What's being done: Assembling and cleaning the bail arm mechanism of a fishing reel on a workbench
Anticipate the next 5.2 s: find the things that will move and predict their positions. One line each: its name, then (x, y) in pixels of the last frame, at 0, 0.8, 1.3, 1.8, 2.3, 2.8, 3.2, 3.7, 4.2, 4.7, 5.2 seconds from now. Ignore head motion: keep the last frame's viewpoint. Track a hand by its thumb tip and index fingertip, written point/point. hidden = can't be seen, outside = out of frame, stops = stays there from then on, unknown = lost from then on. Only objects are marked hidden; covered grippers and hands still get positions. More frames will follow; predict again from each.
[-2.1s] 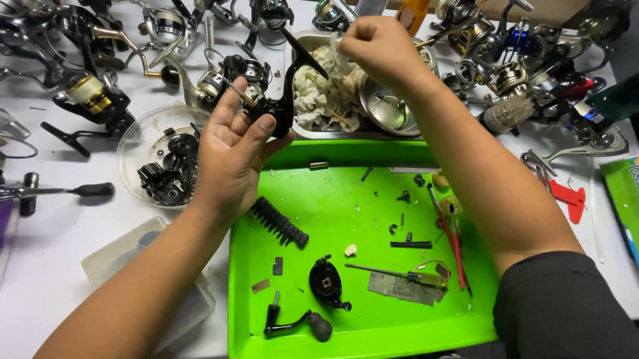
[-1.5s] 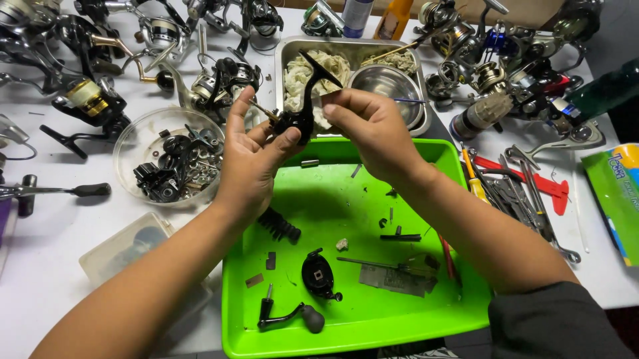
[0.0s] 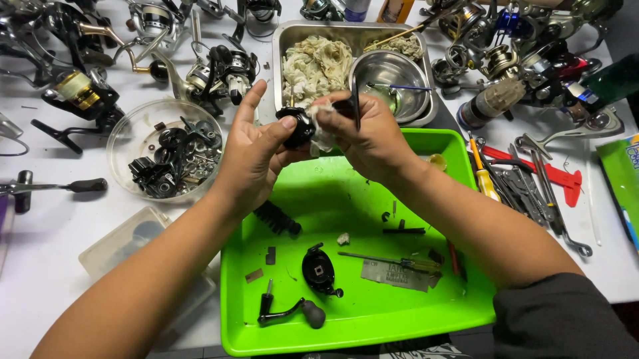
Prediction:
black fishing reel body: (303, 127) (304, 121) (302, 119) (301, 119) (307, 123) (299, 114) (296, 111) (294, 114) (306, 122) (300, 119) (310, 118)
crumpled white tissue: (321, 128) (319, 119) (329, 112) (329, 116) (336, 117) (342, 101) (336, 111) (338, 110) (333, 117) (331, 115) (329, 120)
left hand: (291, 121)/(266, 86) (305, 129)/(254, 77) (307, 133)/(250, 67) (306, 135)/(253, 66) (308, 142)/(265, 75) (303, 130)/(252, 67) (291, 118)/(249, 78) (291, 120)/(248, 80) (311, 136)/(257, 80) (303, 129)/(254, 83) (300, 127)/(264, 80)
right hand: (314, 114)/(314, 105) (317, 104)/(325, 87) (333, 94)/(326, 73) (341, 92)/(328, 74) (340, 96)/(324, 83) (344, 90)/(334, 81) (333, 101)/(325, 90) (343, 87)/(345, 63) (337, 94)/(339, 91) (337, 92)/(335, 80) (345, 88)/(332, 66)

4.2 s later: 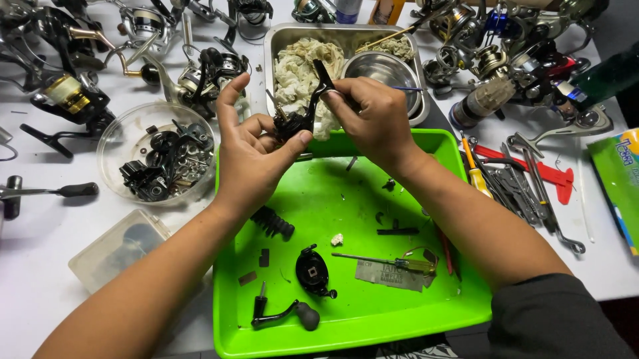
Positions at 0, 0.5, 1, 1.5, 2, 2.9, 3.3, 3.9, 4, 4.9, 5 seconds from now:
black fishing reel body: (299, 123) (293, 120) (303, 119) (302, 115) (295, 114) (301, 126) (295, 117) (281, 107) (284, 109) (280, 112) (285, 109)
crumpled white tissue: (326, 118) (323, 116) (322, 121) (316, 94) (314, 137) (319, 123) (310, 116) (300, 111) (301, 112) (306, 144) (309, 141)
left hand: (304, 136)/(249, 81) (295, 129)/(246, 84) (292, 127)/(256, 81) (299, 131)/(258, 75) (300, 133)/(253, 69) (309, 146)/(261, 79) (295, 137)/(251, 79) (281, 117)/(242, 83) (286, 121)/(247, 84) (300, 128)/(264, 78) (302, 129)/(269, 78)
right hand: (329, 94)/(331, 92) (329, 92)/(327, 80) (337, 89)/(324, 67) (334, 99)/(341, 49) (309, 120)/(317, 89) (317, 110)/(314, 105) (312, 126)/(306, 95) (306, 124)/(297, 121) (306, 116)/(303, 110) (315, 109)/(311, 108) (322, 104)/(318, 107)

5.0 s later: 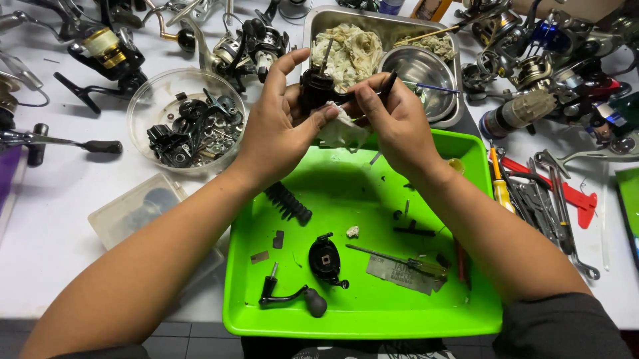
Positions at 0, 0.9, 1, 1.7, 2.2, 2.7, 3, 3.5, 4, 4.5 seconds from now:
black fishing reel body: (323, 92) (349, 84) (353, 82) (335, 83) (323, 88) (332, 92) (329, 93) (331, 97) (336, 100) (340, 102)
crumpled white tissue: (341, 129) (323, 142) (324, 132) (328, 125) (321, 133) (311, 138) (307, 135) (307, 138) (311, 140) (311, 145)
left hand: (338, 114)/(312, 57) (325, 103)/(316, 91) (318, 97)/(317, 94) (339, 112)/(332, 105) (336, 111)/(309, 64) (315, 98)/(314, 76) (316, 95)/(309, 79) (318, 97)/(311, 80) (314, 100)/(315, 109) (316, 106)/(319, 111)
right hand: (361, 91)/(355, 95) (386, 68)/(364, 93) (392, 65)/(369, 89) (374, 84)/(363, 93) (364, 93)/(357, 102) (370, 85)/(360, 101) (368, 85)/(362, 99) (368, 88)/(363, 96) (375, 87)/(367, 94) (376, 89)/(371, 93)

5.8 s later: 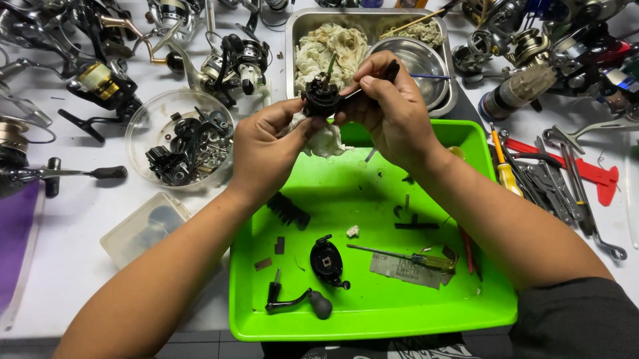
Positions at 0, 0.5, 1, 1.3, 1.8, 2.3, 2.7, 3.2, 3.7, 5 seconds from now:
black fishing reel body: (324, 99) (333, 122) (334, 143) (334, 139) (331, 136) (334, 133) (383, 66) (390, 58) (375, 75) (314, 123)
crumpled white tissue: (321, 139) (339, 168) (313, 146) (320, 126) (324, 116) (312, 115) (310, 130) (326, 71) hidden hidden
left hand: (320, 121)/(320, 103) (330, 148)/(346, 133) (320, 154)/(345, 123) (325, 144)/(325, 121) (321, 141)/(325, 114) (323, 136)/(323, 120) (318, 121)/(323, 103) (312, 60)/(319, 47) (346, 34)/(337, 51) (324, 138)/(323, 107)
right hand: (366, 82)/(362, 78) (370, 90)/(364, 83) (371, 90)/(358, 101) (375, 90)/(362, 98) (379, 112)/(366, 124) (393, 88)/(374, 103) (428, 43)/(432, 32) (437, 37)/(440, 27) (421, 49)/(422, 43) (384, 175)/(388, 182)

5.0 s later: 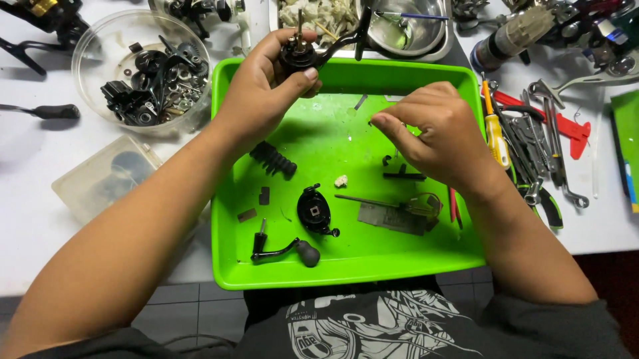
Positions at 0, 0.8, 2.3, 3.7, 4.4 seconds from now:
black fishing reel body: (303, 57) (293, 57) (292, 60) (297, 59) (304, 84)
left hand: (314, 76)/(313, 38) (309, 69)/(305, 41) (310, 71)/(308, 38) (314, 74)/(313, 38) (321, 104)/(314, 76)
right hand: (378, 118)/(380, 128) (437, 72)/(442, 45) (514, 142)/(508, 130) outside (431, 28)/(415, 30)

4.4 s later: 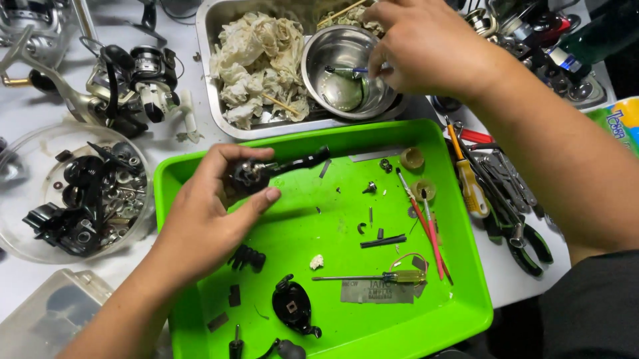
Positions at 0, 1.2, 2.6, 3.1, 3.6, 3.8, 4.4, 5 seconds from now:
black fishing reel body: (254, 175) (256, 190) stops
curved bail wire with line roller: hidden hidden (351, 65) (365, 27) (305, 62) (293, 66) (262, 74) (318, 62)
left hand: (276, 194)/(265, 159) (264, 205)/(262, 153) (250, 150)/(246, 144) (372, 90)/outside (336, 47)/(348, 51) (337, 58)/(339, 53) (313, 68)/(318, 75) (333, 100)/(339, 37)
right hand: (385, 76)/(369, 78) (368, 75)/(369, 69) (376, 38)/(382, 31) (383, 12)/outside (352, 55)/(354, 36) (337, 57)/(344, 49) (325, 80)/(332, 68) (362, 71)/(365, 60)

